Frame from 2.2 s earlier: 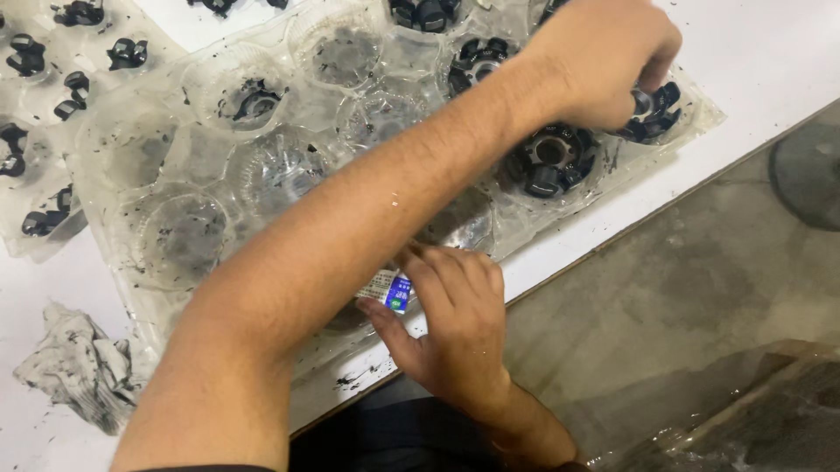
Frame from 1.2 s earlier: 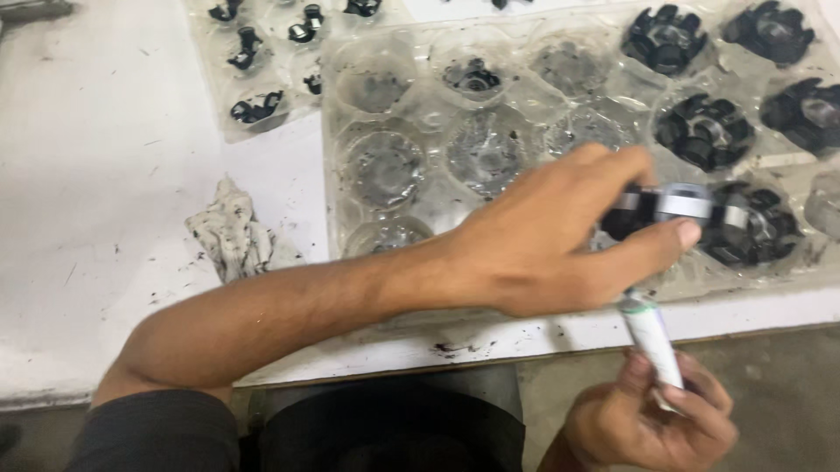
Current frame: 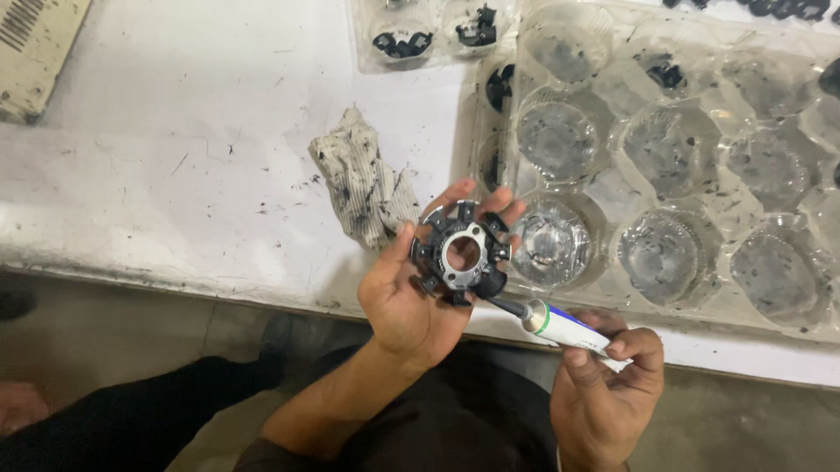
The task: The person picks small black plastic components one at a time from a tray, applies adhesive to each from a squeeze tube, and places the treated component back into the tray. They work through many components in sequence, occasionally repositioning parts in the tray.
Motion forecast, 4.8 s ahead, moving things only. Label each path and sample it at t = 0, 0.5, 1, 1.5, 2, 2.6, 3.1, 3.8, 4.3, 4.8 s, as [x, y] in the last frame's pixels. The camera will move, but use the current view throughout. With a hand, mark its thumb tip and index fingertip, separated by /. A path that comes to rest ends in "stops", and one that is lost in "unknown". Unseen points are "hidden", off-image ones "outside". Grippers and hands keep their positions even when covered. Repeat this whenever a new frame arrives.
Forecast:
adhesive squeeze tube: [564, 329] [557, 371] [549, 380] [546, 381] [546, 388] [560, 414] [536, 416] [545, 399] [602, 386] [746, 380]
black stator with metal center ring: [461, 253] [434, 279] [428, 286] [433, 286] [444, 291] [437, 306] [430, 313] [440, 300] [443, 267] [631, 206]
left hand: [403, 225]/[470, 187] [402, 283]/[447, 269] [405, 275]/[451, 268] [405, 267]/[453, 266] [409, 269]/[454, 264] [388, 274]/[432, 260] [383, 277]/[431, 269] [398, 266]/[444, 266] [393, 228]/[447, 237] [615, 153]/[663, 186]
right hand: [575, 357]/[610, 360] [568, 373]/[599, 403] [560, 376]/[576, 414] [553, 382]/[570, 421] [549, 390]/[575, 429] [562, 416]/[596, 467] [540, 426]/[568, 469] [556, 402]/[583, 456] [605, 400]/[645, 425] [770, 401]/[800, 405]

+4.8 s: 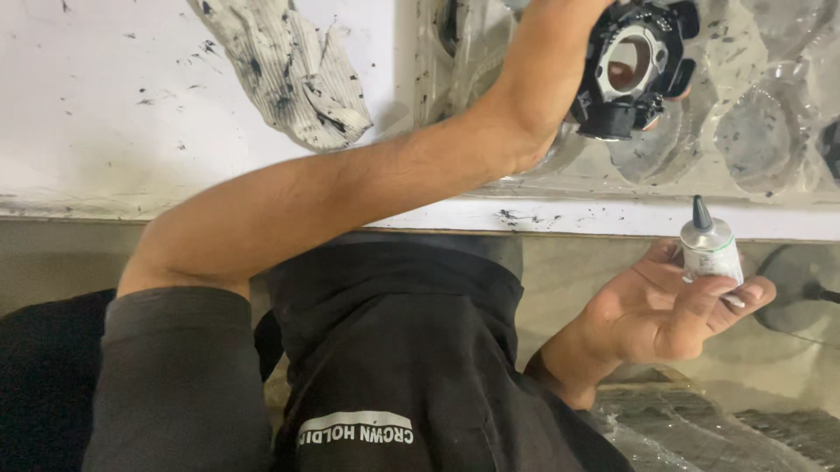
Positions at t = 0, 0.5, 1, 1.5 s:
adhesive squeeze tube: [710, 252] [686, 250] [679, 161] [660, 112]
black stator with metal center ring: [630, 63] [635, 59] [607, 74] [582, 166]
left hand: outside/[672, 31] outside/[652, 35] outside/[642, 36] [596, 94]/[625, 98]
right hand: [731, 271]/[755, 271] [710, 268]/[723, 271] [698, 169]/[727, 189] [533, 258]/[722, 168]

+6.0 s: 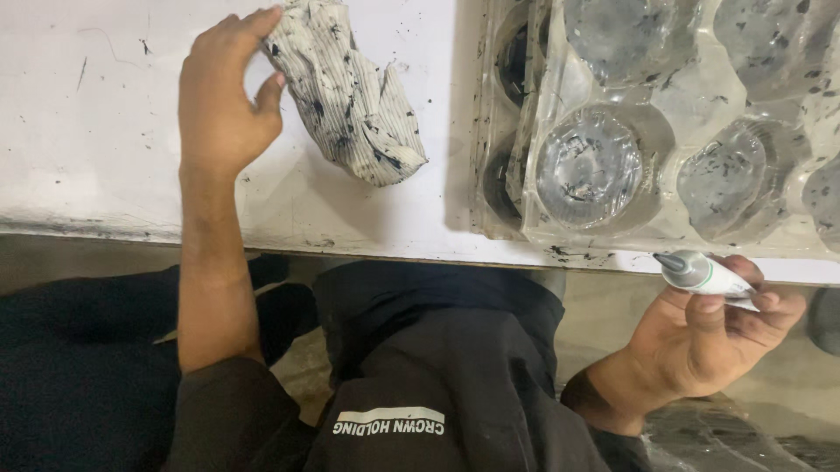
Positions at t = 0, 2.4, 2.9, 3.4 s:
adhesive squeeze tube: [705, 275] [693, 279] [692, 281] [758, 289]
stained white rag: [344, 92] [753, 83] stops
right hand: [717, 303]/[756, 302] [699, 302]/[728, 302] [701, 305]/[730, 307] [752, 315]/[769, 327]

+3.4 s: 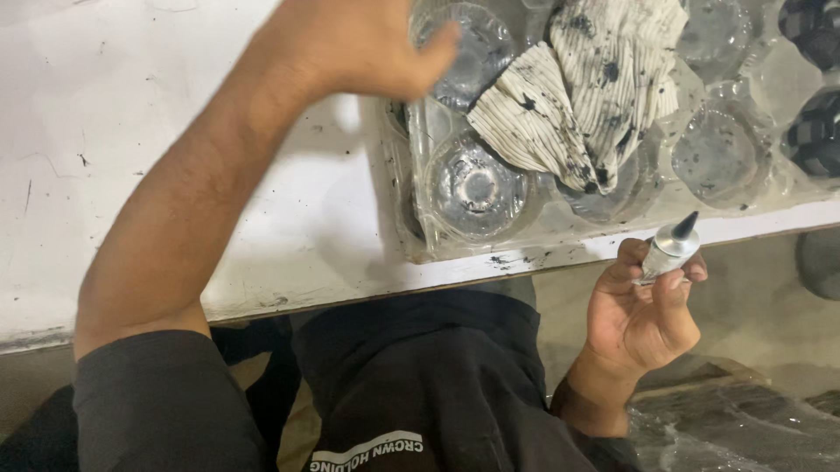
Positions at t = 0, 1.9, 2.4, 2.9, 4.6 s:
adhesive squeeze tube: [671, 252] hidden hidden [762, 247] [445, 284]
clear tray of small black components: hidden [156, 167] [130, 206] [128, 189] [99, 162]

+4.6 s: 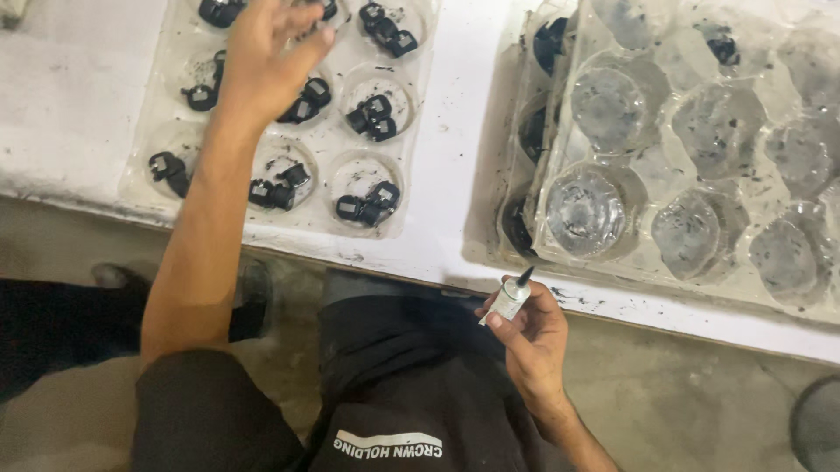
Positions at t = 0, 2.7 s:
adhesive squeeze tube: [509, 299] [459, 52]
clear tray of small black components: [295, 92] [311, 105]
left hand: [334, 56]/[320, 5] [270, 216]/[181, 187]
right hand: [492, 318]/[508, 286] [482, 74]/[476, 54]

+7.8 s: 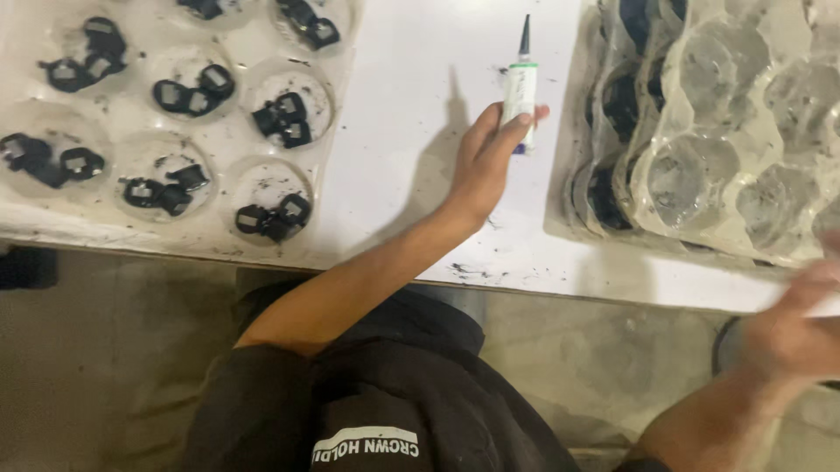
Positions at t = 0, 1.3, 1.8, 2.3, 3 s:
adhesive squeeze tube: [520, 100] outside [175, 211] [371, 270] [438, 253]
clear tray of small black components: [184, 92] [227, 84] [367, 128] [365, 148] [365, 148]
left hand: [523, 115]/[536, 109] outside [176, 226]/[169, 184] [368, 293]/[365, 257] [220, 264]/[210, 251]
right hand: [702, 245]/[716, 241] [361, 114]/[372, 81] [491, 155]/[500, 129] [345, 309]/[377, 242] [437, 272]/[454, 248]

